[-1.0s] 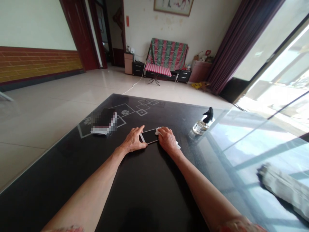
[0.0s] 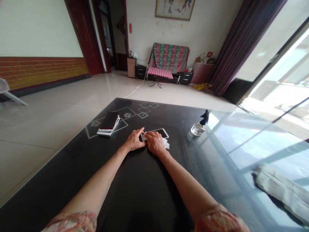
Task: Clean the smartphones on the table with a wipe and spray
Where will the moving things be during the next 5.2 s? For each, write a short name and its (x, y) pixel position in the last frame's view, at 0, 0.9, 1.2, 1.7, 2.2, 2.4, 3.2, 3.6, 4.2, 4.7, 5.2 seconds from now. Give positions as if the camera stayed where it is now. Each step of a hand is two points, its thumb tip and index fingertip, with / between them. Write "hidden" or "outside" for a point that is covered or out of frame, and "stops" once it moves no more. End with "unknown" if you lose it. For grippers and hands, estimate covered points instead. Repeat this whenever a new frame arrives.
white smartphone with black screen: (155, 135) (158, 142) stops
white wipe: (160, 141) (163, 148) (163, 149) (163, 149) (163, 148) (162, 148) (163, 149) (163, 150) (162, 150) (163, 151) (167, 150)
left hand: (144, 143)/(146, 128) (144, 148)/(148, 133) (144, 149)/(148, 133) (145, 148)/(148, 132) (145, 149)/(148, 132) (145, 149)/(148, 132) (144, 148)/(148, 134) (143, 151)/(147, 136) stops
right hand: (148, 139)/(143, 136) (149, 143)/(145, 140) (149, 144)/(144, 142) (149, 144)/(145, 142) (150, 145)/(146, 146) (149, 145)/(145, 144) (149, 146)/(145, 145) (148, 147)/(145, 148) (149, 148)/(145, 148) (148, 149)/(145, 149) (151, 147)/(148, 146)

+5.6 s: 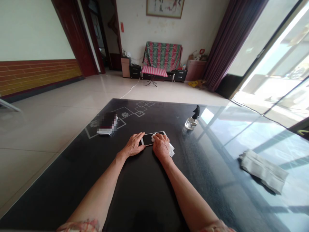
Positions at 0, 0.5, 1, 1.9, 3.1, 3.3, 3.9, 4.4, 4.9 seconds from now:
white wipe: (165, 146) (160, 147) (168, 146) (173, 149) (161, 149) (161, 148) (171, 140) (171, 150) (170, 151)
left hand: (143, 145)/(146, 133) (144, 145)/(145, 133) (143, 145)/(145, 133) (143, 145)/(144, 133) (143, 145)/(144, 133) (143, 145)/(144, 133) (141, 141)/(144, 132) (143, 135)/(142, 129) (153, 150)/(148, 132)
right hand: (155, 140)/(151, 138) (150, 145)/(145, 142) (158, 141)/(155, 138) (162, 142)/(158, 139) (150, 143)/(147, 141) (149, 144)/(146, 141) (163, 136)/(159, 134) (162, 144)/(158, 141) (161, 145)/(155, 143)

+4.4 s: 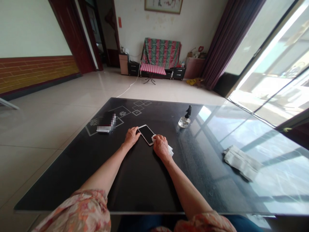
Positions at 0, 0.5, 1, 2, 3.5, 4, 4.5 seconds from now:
white wipe: (165, 146) (163, 147) (158, 144) (163, 145) (158, 145) (159, 145) (161, 145)
left hand: (140, 133)/(139, 127) (148, 146)/(145, 129) (146, 143)/(145, 129) stops
right hand: (157, 141)/(153, 138) (155, 142)/(151, 140) (148, 141)/(145, 140) (153, 140)/(150, 140) (146, 142)/(142, 142) (148, 141)/(145, 141) (150, 141)/(147, 140)

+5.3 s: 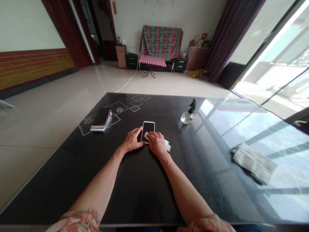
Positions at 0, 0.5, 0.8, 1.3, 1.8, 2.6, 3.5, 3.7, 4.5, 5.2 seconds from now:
white wipe: (161, 142) (159, 143) (161, 142) (166, 139) (156, 144) (162, 138) (154, 142) (159, 141) (162, 140) (155, 146)
right hand: (150, 138)/(146, 136) (149, 139)/(144, 138) (151, 137)/(147, 135) (157, 132)/(153, 131) (145, 138)/(142, 138) (154, 131)/(151, 130) (142, 135)/(140, 134) (151, 133)/(149, 132) (154, 135)/(152, 131) (145, 141)/(142, 137)

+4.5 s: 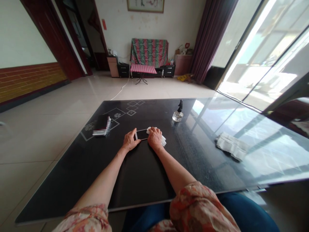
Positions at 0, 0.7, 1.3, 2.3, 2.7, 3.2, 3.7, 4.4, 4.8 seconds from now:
white wipe: (158, 137) (152, 142) (163, 139) (152, 138) (154, 138) (156, 136) (159, 134) (157, 134) (155, 134)
right hand: (150, 133)/(148, 131) (143, 140)/(140, 137) (156, 134)/(154, 131) (141, 135)/(139, 133) (145, 134)/(143, 132) (148, 131)/(146, 130) (152, 129)/(150, 127) (150, 130)/(147, 129) (146, 131)/(144, 130)

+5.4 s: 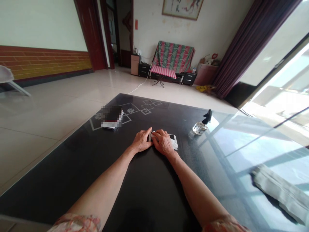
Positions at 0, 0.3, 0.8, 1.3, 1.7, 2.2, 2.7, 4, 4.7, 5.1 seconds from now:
right hand: (154, 136)/(152, 133) (154, 139)/(150, 137) (155, 138)/(151, 137) (155, 141)/(150, 140) (155, 145)/(150, 141) (155, 141)/(150, 139) (153, 142)/(148, 140) (153, 136)/(149, 135) (152, 133)/(149, 133) (152, 139)/(148, 138)

